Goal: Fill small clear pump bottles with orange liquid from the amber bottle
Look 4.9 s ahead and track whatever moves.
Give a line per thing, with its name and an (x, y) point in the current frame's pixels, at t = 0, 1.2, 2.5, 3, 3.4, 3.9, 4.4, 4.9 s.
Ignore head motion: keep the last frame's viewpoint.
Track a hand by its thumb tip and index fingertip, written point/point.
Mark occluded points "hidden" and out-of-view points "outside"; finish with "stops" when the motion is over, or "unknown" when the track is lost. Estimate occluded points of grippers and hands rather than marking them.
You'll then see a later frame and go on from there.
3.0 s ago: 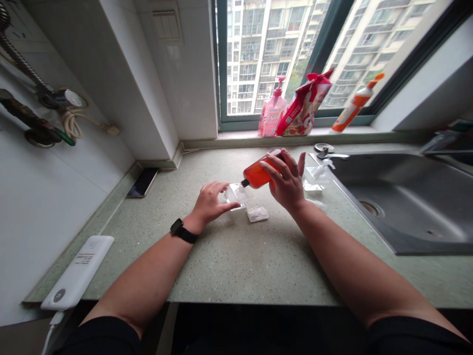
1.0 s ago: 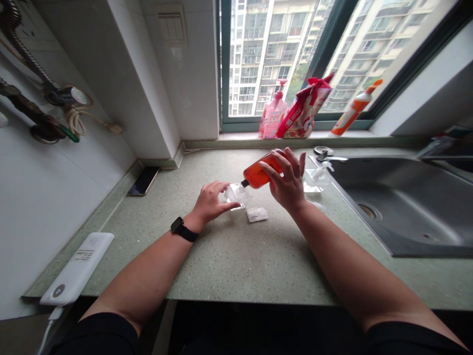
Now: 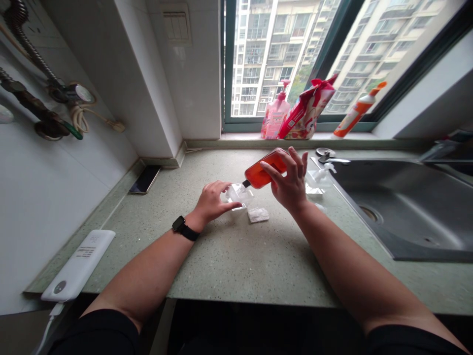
amber bottle of orange liquid: (265, 169) (265, 168) (264, 168) (262, 167) (260, 168) (255, 169) stops
right hand: (275, 175)/(262, 159) (274, 174)/(261, 159) (274, 173)/(260, 157) (270, 171)/(255, 159) (269, 171)/(251, 165) (263, 172)/(244, 166) (261, 171)/(242, 168) (261, 170)/(240, 169)

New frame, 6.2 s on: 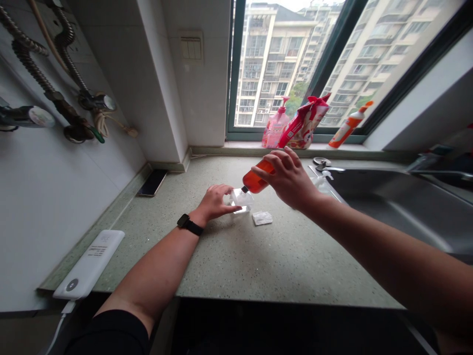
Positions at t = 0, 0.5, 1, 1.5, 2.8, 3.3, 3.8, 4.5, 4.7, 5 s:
amber bottle of orange liquid: (261, 175) (267, 180) (270, 183) (269, 182) (273, 182) stops
folded white tissue: (262, 218) (262, 218) (262, 218) (262, 218) (262, 218) (261, 217) (269, 195) (259, 200) stops
right hand: (270, 178)/(249, 172) (277, 184)/(259, 170) (278, 190)/(266, 173) (270, 193)/(273, 172) (272, 200)/(266, 200) (261, 220)/(257, 219) (265, 197)/(264, 193) (258, 201)/(247, 198) stops

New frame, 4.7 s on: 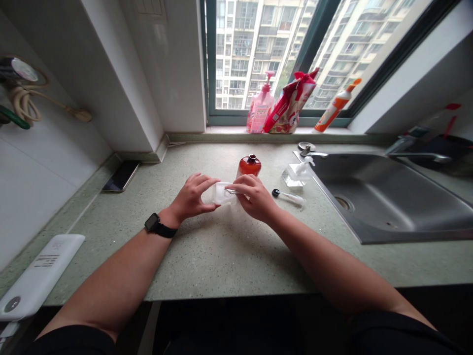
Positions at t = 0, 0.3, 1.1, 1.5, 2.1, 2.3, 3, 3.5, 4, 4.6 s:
folded white tissue: (236, 191) (237, 192) (241, 192) (239, 195) (238, 204) (238, 224) (239, 220) stops
white pump head with tube: (292, 199) (292, 199) (292, 199) (292, 199) (292, 199) (292, 199) (292, 199) (299, 197) (262, 160) (238, 170)
right hand: (236, 191)/(224, 191) (236, 193)/(226, 190) (236, 194)/(230, 198) (236, 196)/(230, 198) (237, 211)/(239, 209) (238, 229)/(234, 222) (293, 199)/(299, 195) (295, 205)/(301, 201) (257, 167)/(261, 163) (235, 180)/(235, 173)

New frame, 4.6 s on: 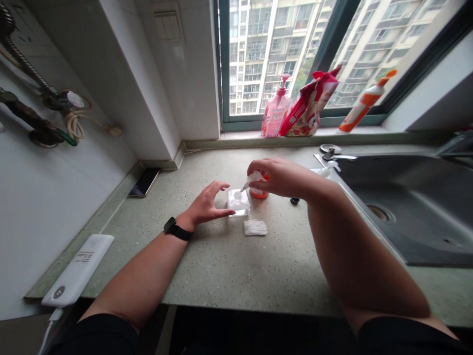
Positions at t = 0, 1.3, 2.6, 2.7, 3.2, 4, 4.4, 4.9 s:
white pump head with tube: (252, 179) (234, 191) stops
right hand: (250, 187)/(249, 180) (235, 196)/(227, 192) (237, 197)/(223, 186) (235, 197)/(224, 186) (238, 199)/(222, 186) (239, 197)/(221, 183) (231, 199)/(226, 183) (239, 195)/(221, 181)

